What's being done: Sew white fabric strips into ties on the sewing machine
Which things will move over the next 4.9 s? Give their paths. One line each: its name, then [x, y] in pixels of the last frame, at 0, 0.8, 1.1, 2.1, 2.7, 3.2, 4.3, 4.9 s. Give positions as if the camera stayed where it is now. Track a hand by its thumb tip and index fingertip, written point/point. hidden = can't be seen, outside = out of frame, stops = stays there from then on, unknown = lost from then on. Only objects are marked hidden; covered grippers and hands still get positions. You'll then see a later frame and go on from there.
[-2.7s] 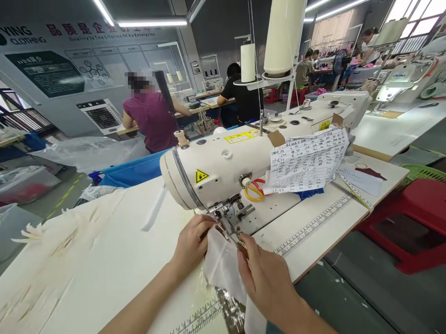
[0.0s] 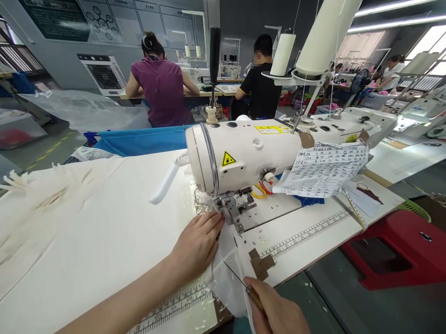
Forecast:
wooden-handled awl: hidden [244, 264] [239, 259] [231, 241] [245, 247] [260, 244] [257, 246] [225, 240]
white fabric piece: [231, 269] [232, 262] [232, 254] [219, 250] [227, 247] [227, 237] [203, 198] [201, 192]
left hand: [216, 233]/[225, 219] [219, 235]/[225, 216] [220, 239]/[227, 219] [207, 220]/[219, 211] [221, 236]/[226, 221] [223, 242]/[228, 224] [225, 237]/[227, 217] [216, 230]/[223, 215]

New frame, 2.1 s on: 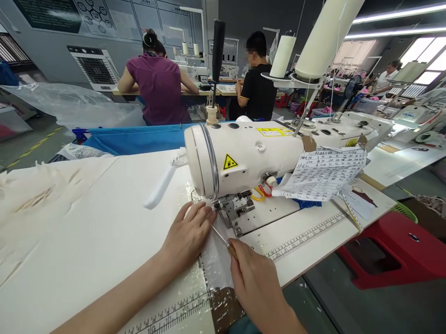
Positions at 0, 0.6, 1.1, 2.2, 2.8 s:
wooden-handled awl: [229, 246] [243, 253] [259, 250] [256, 252] [223, 245]
white fabric piece: [217, 255] [225, 253] [224, 242] [200, 201] [199, 194]
left hand: [204, 225]/[217, 215] [219, 241]/[224, 224] [221, 247]/[226, 228] [223, 242]/[225, 221] [213, 235]/[221, 218]
right hand: [238, 258]/[226, 244] [250, 263]/[238, 250] [256, 254]/[247, 250] [256, 258]/[252, 250] [225, 253]/[216, 246]

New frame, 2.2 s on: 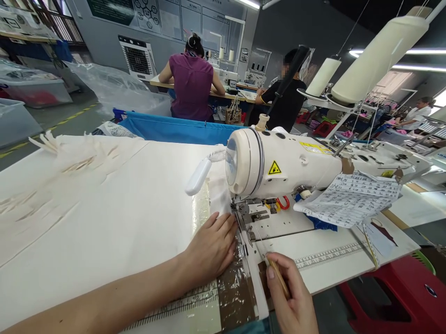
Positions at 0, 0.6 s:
wooden-handled awl: [269, 260] [238, 245]
left hand: [236, 243]/[240, 223] [227, 233]/[236, 219]
right hand: [270, 266]/[264, 258] [241, 253]/[231, 245]

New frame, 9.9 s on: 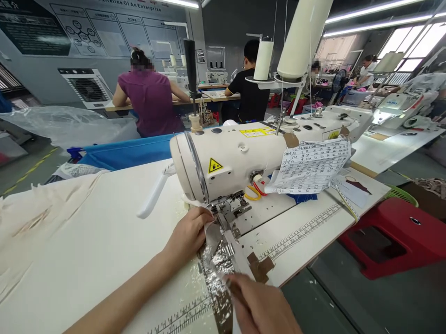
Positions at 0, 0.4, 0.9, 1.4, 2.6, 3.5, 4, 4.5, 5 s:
wooden-handled awl: hidden [228, 237] [227, 236] [226, 234] hidden hidden hidden [259, 271] [245, 252]
white fabric piece: [214, 249] [229, 276] [228, 276] [227, 276] [244, 279] [255, 286] [245, 301] [238, 302] [232, 287]
left hand: [210, 220]/[214, 222] [210, 220]/[215, 221] [210, 220]/[214, 221] [212, 221]/[214, 220] [205, 234]/[219, 229] [202, 239]/[220, 222] [207, 234]/[220, 223] [204, 230]/[218, 222] [204, 231]/[217, 221]

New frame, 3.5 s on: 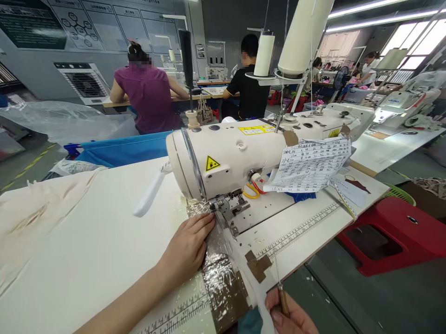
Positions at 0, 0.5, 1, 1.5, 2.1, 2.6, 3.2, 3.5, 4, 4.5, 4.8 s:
wooden-handled awl: hidden hidden [257, 269] [243, 249] [234, 241] [181, 291] [228, 236] [228, 233] [225, 233] stops
white fabric piece: [252, 283] [242, 298] [236, 299] [230, 285] [222, 271] [204, 259] [212, 250] [212, 248] stops
left hand: [200, 237]/[219, 220] [205, 232]/[218, 221] [202, 228]/[216, 220] [203, 229]/[215, 219] [205, 229]/[214, 219] [211, 219]/[210, 228] [204, 216]/[211, 220] [205, 215]/[210, 218] [204, 217]/[209, 219] [203, 217]/[207, 217] [202, 217]/[205, 220]

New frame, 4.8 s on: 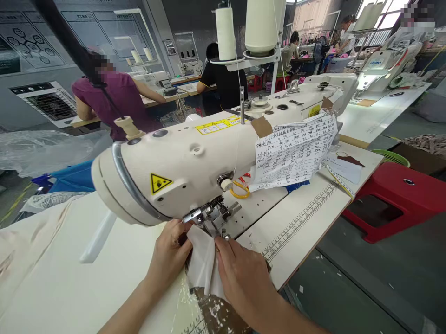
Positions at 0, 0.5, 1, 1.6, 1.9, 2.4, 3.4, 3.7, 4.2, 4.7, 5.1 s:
wooden-handled awl: [216, 241] [233, 285] [252, 306] [244, 285] [237, 284] [229, 278] [224, 273] [248, 267] [256, 264] [257, 263] [261, 262]
white fabric piece: [203, 262] [216, 300] [228, 305] [228, 295] [228, 296] [223, 284] [217, 281] [223, 269] [216, 255] [183, 228] [181, 223]
left hand: [189, 231]/[193, 234] [192, 243]/[208, 235] [197, 257]/[210, 236] [205, 254]/[208, 231] [210, 265]/[212, 238] [211, 269]/[215, 242] [209, 261]/[213, 237] [210, 260]/[212, 237] [214, 266]/[214, 239] [216, 266]/[216, 241] [213, 262]/[212, 236]
right hand: [223, 256]/[215, 240] [241, 295]/[228, 280] [267, 314]/[247, 294] [258, 295]/[239, 280] [251, 291]/[233, 275] [244, 284]/[226, 273] [237, 282]/[220, 273] [257, 278]/[243, 265] [258, 273]/[247, 264] [259, 273]/[249, 261] [258, 272]/[250, 260]

